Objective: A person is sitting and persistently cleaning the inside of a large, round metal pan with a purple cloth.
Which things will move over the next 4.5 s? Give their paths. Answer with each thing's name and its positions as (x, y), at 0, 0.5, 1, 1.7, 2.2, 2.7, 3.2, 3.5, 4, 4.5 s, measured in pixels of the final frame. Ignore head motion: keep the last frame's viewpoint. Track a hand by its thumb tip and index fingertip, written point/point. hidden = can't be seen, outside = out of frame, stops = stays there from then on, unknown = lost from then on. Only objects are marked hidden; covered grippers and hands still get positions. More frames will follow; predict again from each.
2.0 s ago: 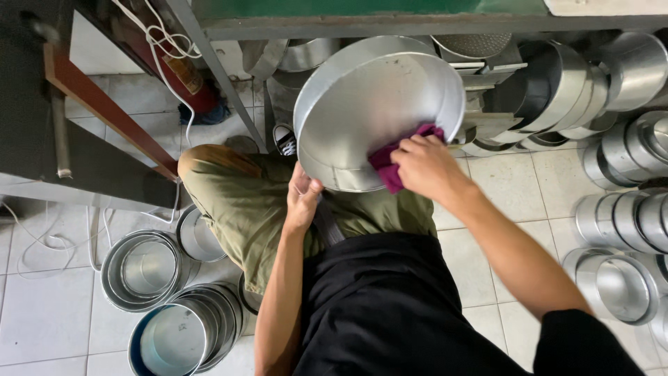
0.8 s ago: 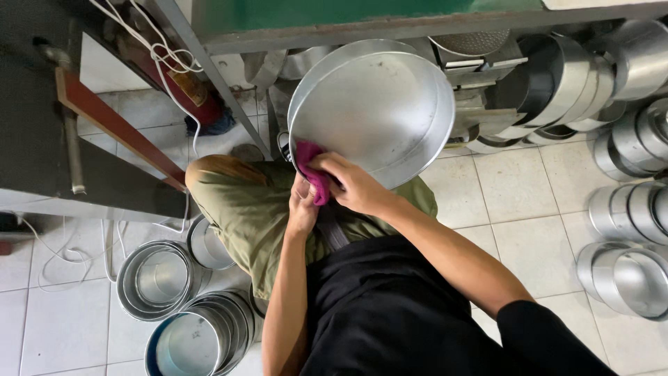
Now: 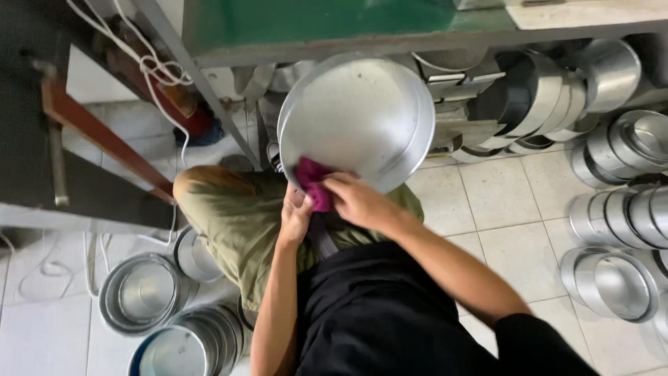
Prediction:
large round metal pan: (356, 125) (360, 128) (369, 130) (372, 123) (358, 135) (368, 138) (362, 134) (368, 135) (363, 132) (361, 131)
purple cloth: (316, 182) (326, 182) (351, 186) (410, 155) (368, 186) (370, 183) (333, 190) (384, 173) (367, 177) (376, 169)
left hand: (312, 196)/(302, 169) (310, 196)/(297, 167) (314, 197)/(305, 169) (274, 197)/(289, 167) (290, 190)/(284, 166) (297, 193)/(290, 167) (298, 193)/(286, 166) (308, 195)/(288, 166) (308, 194)/(284, 166) (319, 201)/(296, 171)
right hand: (333, 200)/(320, 194) (323, 230)/(316, 188) (346, 216)/(339, 193) (411, 183)/(401, 176) (373, 219)/(356, 199) (374, 202)/(367, 199) (350, 207)/(337, 197) (375, 192)/(375, 191) (368, 199)/(366, 197) (372, 197)/(367, 196)

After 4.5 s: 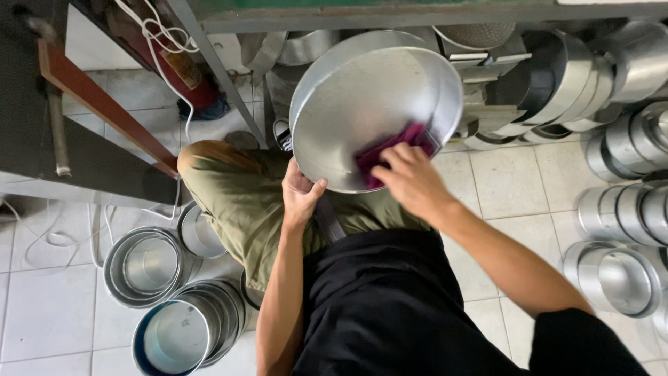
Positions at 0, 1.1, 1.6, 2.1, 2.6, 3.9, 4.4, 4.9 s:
large round metal pan: (376, 112) (390, 117) (380, 110) (372, 109) (366, 107) (371, 110) (374, 108) (382, 112)
purple cloth: (389, 154) (412, 146) (355, 164) (387, 155) (344, 162) (420, 128) (330, 157) (344, 166)
left hand: (328, 184)/(305, 151) (337, 194)/(316, 154) (337, 191)/(316, 156) (334, 185)/(311, 152) (335, 187)/(311, 151) (301, 176)/(291, 148) (309, 175)/(293, 148) (311, 173)/(297, 146)
right hand: (383, 183)/(378, 182) (403, 178)/(402, 175) (357, 186)/(355, 182) (381, 182)/(377, 178) (346, 182)/(338, 174) (423, 166)/(413, 163) (344, 192)/(321, 177) (356, 189)/(331, 177)

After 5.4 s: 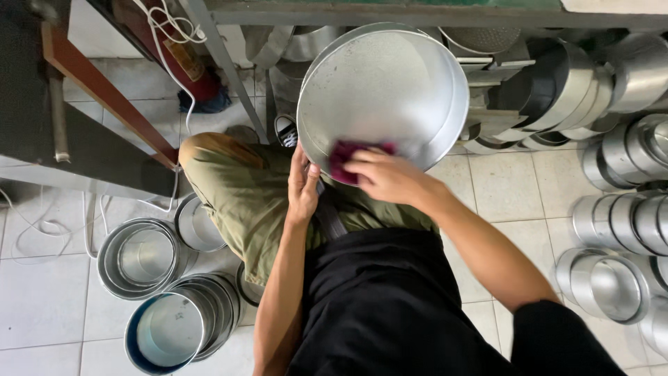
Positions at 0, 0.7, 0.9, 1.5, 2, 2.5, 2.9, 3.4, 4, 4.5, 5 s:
large round metal pan: (382, 103) (387, 104) (376, 103) (390, 106) (385, 105) (372, 92) (388, 114) (392, 109) (394, 111) (386, 107) (371, 105)
purple cloth: (355, 160) (321, 92) (334, 155) (326, 139) (399, 155) (385, 150) (446, 118) (385, 156) (441, 118) (347, 156) (380, 159)
left hand: (316, 169)/(302, 141) (315, 167)/(302, 139) (311, 168)/(298, 141) (318, 170)/(304, 141) (320, 171)/(303, 141) (313, 175)/(290, 141) (297, 178)/(295, 136) (322, 170)/(317, 142) (326, 174)/(321, 147) (329, 177)/(318, 148) (318, 178)/(316, 155)
right hand: (362, 181)/(347, 176) (315, 110)/(325, 86) (345, 177)/(328, 164) (336, 168)/(320, 155) (397, 203)/(387, 183) (387, 184)/(367, 173) (461, 150)/(449, 145) (398, 191)/(380, 182) (433, 154)/(430, 152) (344, 200)/(335, 170) (384, 190)/(366, 184)

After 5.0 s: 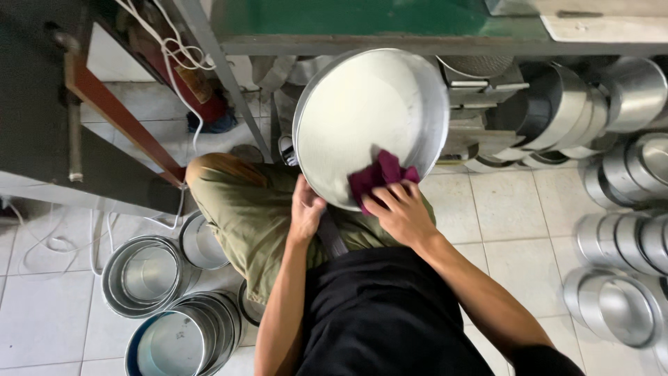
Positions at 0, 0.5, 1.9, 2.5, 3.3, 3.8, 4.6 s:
large round metal pan: (371, 128) (380, 164) (371, 173) stops
purple cloth: (380, 180) hidden (334, 149) (384, 196) (344, 141) (371, 129) (345, 144)
left hand: (320, 197)/(318, 175) (289, 180)/(323, 168) (301, 177)/(321, 184) (305, 175)/(323, 179) stops
right hand: (383, 209)/(366, 204) (458, 184)/(430, 173) (317, 169)/(305, 145) (366, 221)/(360, 192) (325, 158)/(319, 135) (352, 146)/(355, 117) (338, 175)/(331, 137)

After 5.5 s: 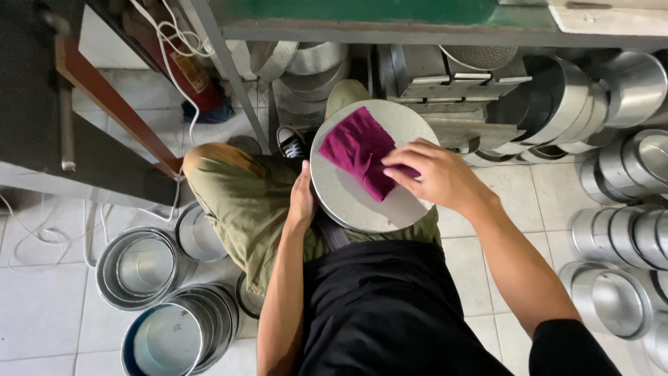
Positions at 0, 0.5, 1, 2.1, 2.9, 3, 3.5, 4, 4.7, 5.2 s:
purple cloth: (362, 151) (371, 164) (374, 195) (412, 152) (417, 157) (402, 140) (368, 204) (371, 130) (410, 149) (367, 202)
right hand: (388, 187)/(385, 175) (378, 188)/(370, 171) (356, 217)/(339, 187) (390, 156)/(384, 128) (393, 161)/(383, 137) (387, 135)/(385, 107) (345, 221)/(325, 194) (347, 134)/(343, 107) (385, 144)/(388, 116) (344, 218)/(328, 192)

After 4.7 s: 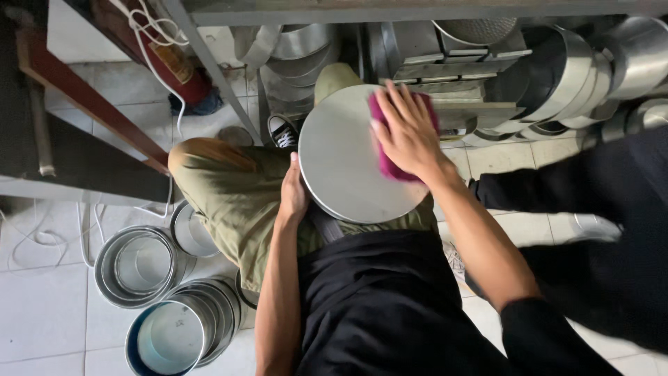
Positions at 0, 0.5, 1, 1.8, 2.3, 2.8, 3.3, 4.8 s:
purple cloth: (402, 135) (358, 194) (361, 120) (373, 116) (390, 173) (328, 152) (395, 130) (378, 193)
left hand: (293, 159)/(316, 169) (294, 160)/(317, 169) (291, 160)/(314, 165) (291, 158)/(316, 168) (295, 162)/(318, 169) (294, 167)/(311, 156) (295, 159)/(321, 158) (295, 157)/(317, 169)
right hand: (375, 131)/(377, 100) (335, 211)/(316, 185) (337, 116)/(329, 90) (356, 100)/(351, 86) (374, 179)/(359, 154) (305, 169)/(287, 141) (379, 123)/(377, 92) (360, 206)/(343, 181)

